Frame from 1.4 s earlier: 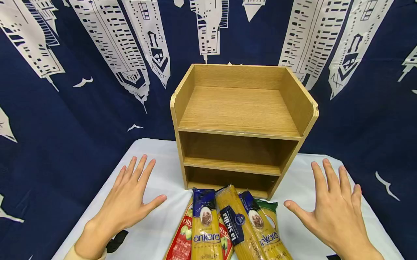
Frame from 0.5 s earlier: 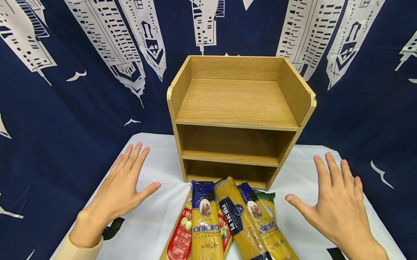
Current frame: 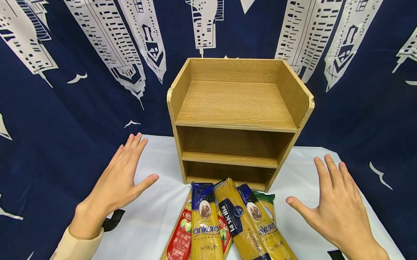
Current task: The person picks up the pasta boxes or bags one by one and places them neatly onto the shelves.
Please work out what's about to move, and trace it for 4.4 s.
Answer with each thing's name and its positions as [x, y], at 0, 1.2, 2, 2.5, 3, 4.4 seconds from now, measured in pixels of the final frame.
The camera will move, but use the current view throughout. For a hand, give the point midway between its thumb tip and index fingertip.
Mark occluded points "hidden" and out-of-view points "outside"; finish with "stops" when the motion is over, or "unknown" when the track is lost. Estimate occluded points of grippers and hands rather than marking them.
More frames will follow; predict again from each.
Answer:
left hand: [156, 158] [145, 113] [159, 93] [170, 92] [179, 95] [181, 94]
right hand: [307, 179] [313, 183] [316, 187] [312, 189] [304, 193] [279, 234]

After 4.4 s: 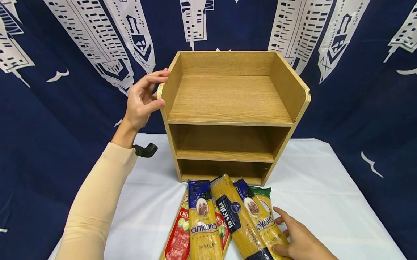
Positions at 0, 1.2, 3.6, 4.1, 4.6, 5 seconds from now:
blue and yellow Ankara spaghetti bag: [264, 224] [265, 225] hidden hidden [301, 217] [306, 205]
right hand: [276, 228] [276, 243] unknown

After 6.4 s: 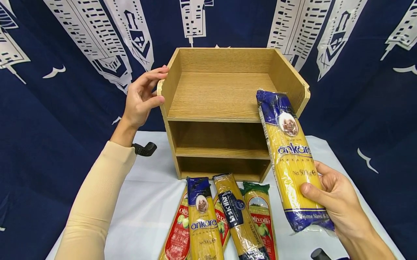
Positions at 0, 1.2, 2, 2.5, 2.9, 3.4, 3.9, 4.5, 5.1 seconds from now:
blue and yellow Ankara spaghetti bag: [294, 153] [283, 127] [278, 114] [278, 113] [278, 114] [278, 114] [279, 113] [277, 113] [273, 106]
right hand: [302, 175] [292, 143] [285, 125] [285, 124] [290, 127] [303, 133] [301, 146] [292, 143] [286, 130]

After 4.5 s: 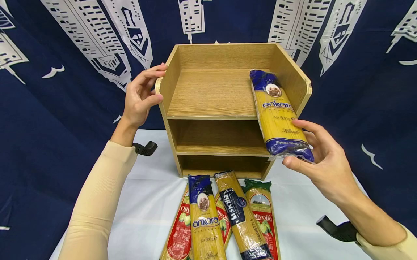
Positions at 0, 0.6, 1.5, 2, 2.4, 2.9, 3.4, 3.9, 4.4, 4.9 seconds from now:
blue and yellow Ankara spaghetti bag: [278, 110] [273, 104] [268, 91] stops
right hand: [293, 141] [287, 128] [283, 113] [284, 110] [284, 110] [290, 116] [297, 139] [274, 168] [258, 189] [250, 208]

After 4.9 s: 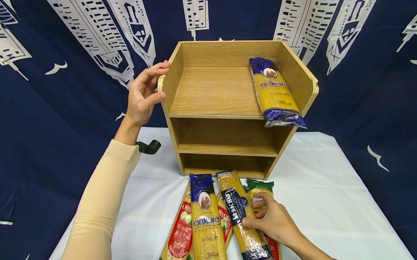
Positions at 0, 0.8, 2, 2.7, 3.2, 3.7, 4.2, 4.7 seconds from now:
La Sicilia spaghetti bag: [242, 216] [239, 218] [237, 217] [239, 219] [240, 216] [243, 215] [251, 207] [258, 190]
right hand: [252, 208] [244, 219] [240, 223] [245, 222] [247, 222] [251, 223] [262, 219] [270, 206]

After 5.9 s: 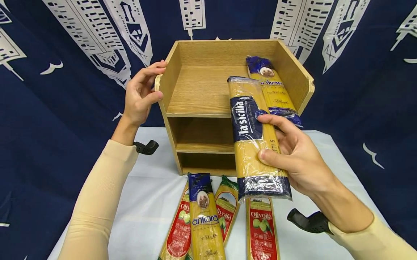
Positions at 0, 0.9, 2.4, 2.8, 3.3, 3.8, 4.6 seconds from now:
La Sicilia spaghetti bag: [255, 132] [244, 113] [241, 110] [242, 110] [243, 109] [242, 101] [241, 89]
right hand: [262, 135] [252, 112] [257, 131] [251, 146] [246, 140] [246, 130] [248, 108]

